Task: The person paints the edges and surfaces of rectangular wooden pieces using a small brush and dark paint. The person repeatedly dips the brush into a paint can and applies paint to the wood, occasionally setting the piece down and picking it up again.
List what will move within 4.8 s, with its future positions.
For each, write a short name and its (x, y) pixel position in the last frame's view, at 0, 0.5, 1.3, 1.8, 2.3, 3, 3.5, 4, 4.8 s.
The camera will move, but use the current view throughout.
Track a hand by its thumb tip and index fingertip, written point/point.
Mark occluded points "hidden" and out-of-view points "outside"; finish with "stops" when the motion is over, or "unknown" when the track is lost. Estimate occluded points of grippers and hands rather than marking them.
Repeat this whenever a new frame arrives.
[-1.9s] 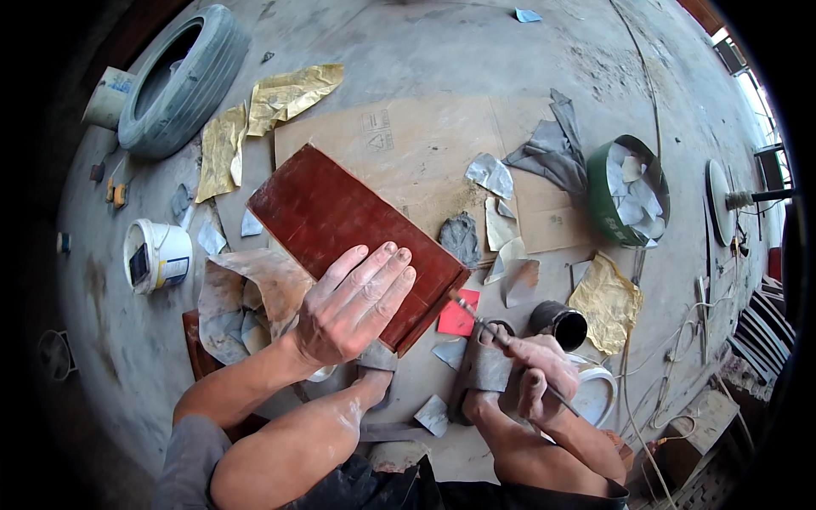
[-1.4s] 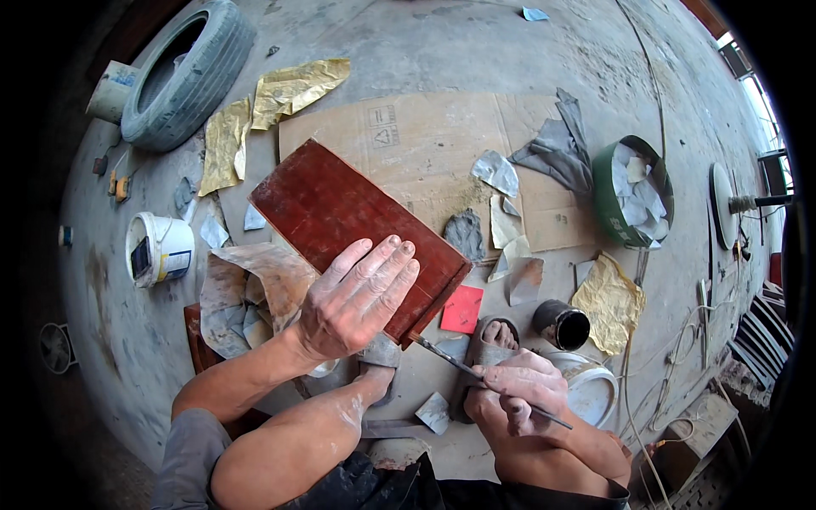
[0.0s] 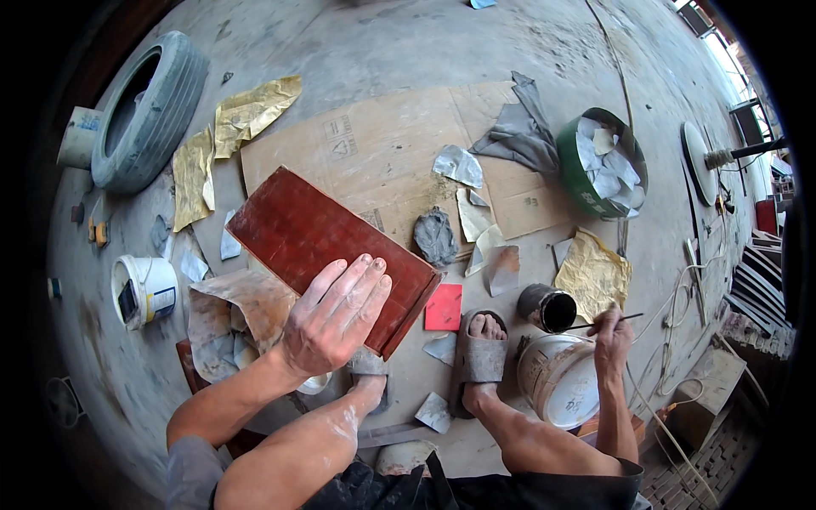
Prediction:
red-brown rectangular wooden panel: (331, 258) (331, 257) (328, 255) (328, 254) (329, 257) (331, 257) (331, 256) (384, 293) (329, 352)
small thin paintbrush: (599, 323) (526, 335) (483, 366) (477, 370) (497, 337) (519, 315) (476, 366) (525, 320) (502, 321)
left hand: (365, 312)/(382, 278) (370, 307)/(386, 274) (364, 304)/(379, 268) (363, 303)/(378, 267) (363, 303)/(377, 270) (361, 307)/(376, 275) (361, 298)/(375, 263) (378, 297)/(382, 264) (381, 343)/(385, 322)
right hand: (612, 308)/(597, 321) (591, 313)/(561, 328) (520, 372)/(493, 366) (513, 378)/(488, 370) (530, 352)/(503, 337) (547, 335)/(522, 313) (506, 375)/(483, 368) (571, 335)/(541, 320) (529, 319)/(511, 317)

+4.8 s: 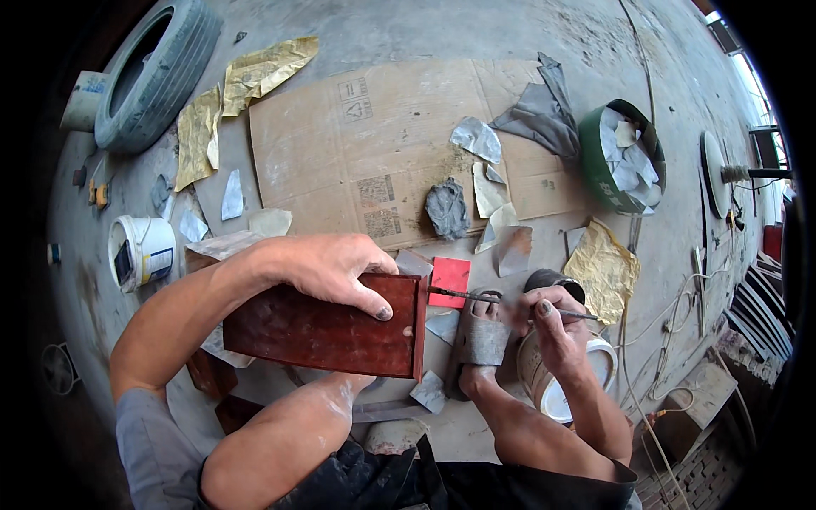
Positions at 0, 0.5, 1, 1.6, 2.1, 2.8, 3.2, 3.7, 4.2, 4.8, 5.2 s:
red-brown rectangular wooden panel: (329, 323) (330, 324) (329, 324) (330, 318) (325, 309) (325, 315) (329, 323) (333, 324) (332, 317) (328, 304) (326, 302)
small thin paintbrush: (514, 303) (507, 310) (507, 307) (499, 324) (495, 343) (494, 325) (496, 308) (488, 315) (486, 334) (491, 346) (497, 340)
left hand: (386, 316)/(390, 294) (384, 319)/(393, 296) (384, 320)/(392, 298) (383, 313)/(386, 293) (380, 302)/(382, 283) (376, 307)/(382, 286) (379, 317)/(388, 295) (380, 321)/(386, 302) (377, 315)/(379, 296) (373, 297)/(376, 281) (376, 292)/(376, 277)
right hand: (542, 305)/(523, 301) (534, 310)/(516, 308) (536, 304)/(516, 302) (526, 318)/(508, 320) (516, 336)/(500, 341) (520, 318)/(502, 321) (523, 303)/(505, 304) (520, 303)/(501, 306) (515, 322)/(498, 328) (518, 337)/(502, 341) (519, 336)/(504, 341)

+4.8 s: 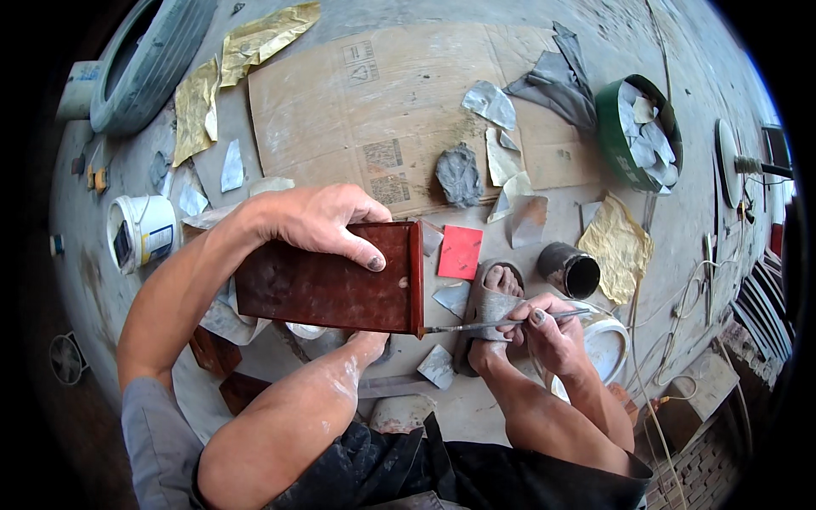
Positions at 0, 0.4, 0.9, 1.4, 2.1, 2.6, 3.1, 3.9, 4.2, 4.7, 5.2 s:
red-brown rectangular wooden panel: (331, 275) (329, 274) (329, 283) (333, 295) (334, 294) (327, 267) (352, 204) (379, 227) (372, 226) (368, 225) (374, 224)
small thin paintbrush: (505, 323) (510, 316) (509, 294) (513, 271) (512, 275) (510, 303) (496, 308) (472, 303) (474, 302) (475, 302) (484, 299)
left hand: (380, 268)/(383, 251) (383, 263)/(383, 246) (382, 272)/(386, 254) (386, 287)/(393, 269) (386, 287)/(395, 268) (382, 251)/(381, 236) (388, 179)/(391, 164) (355, 238)/(363, 222) (350, 235)/(351, 223) (344, 232)/(348, 216) (353, 235)/(355, 215)
right hand: (533, 314)/(516, 318) (535, 313)/(518, 318) (538, 291)/(520, 292) (545, 266)/(525, 266) (540, 270)/(520, 271) (539, 285)/(523, 291) (520, 291)/(503, 301) (494, 292)/(476, 300) stops

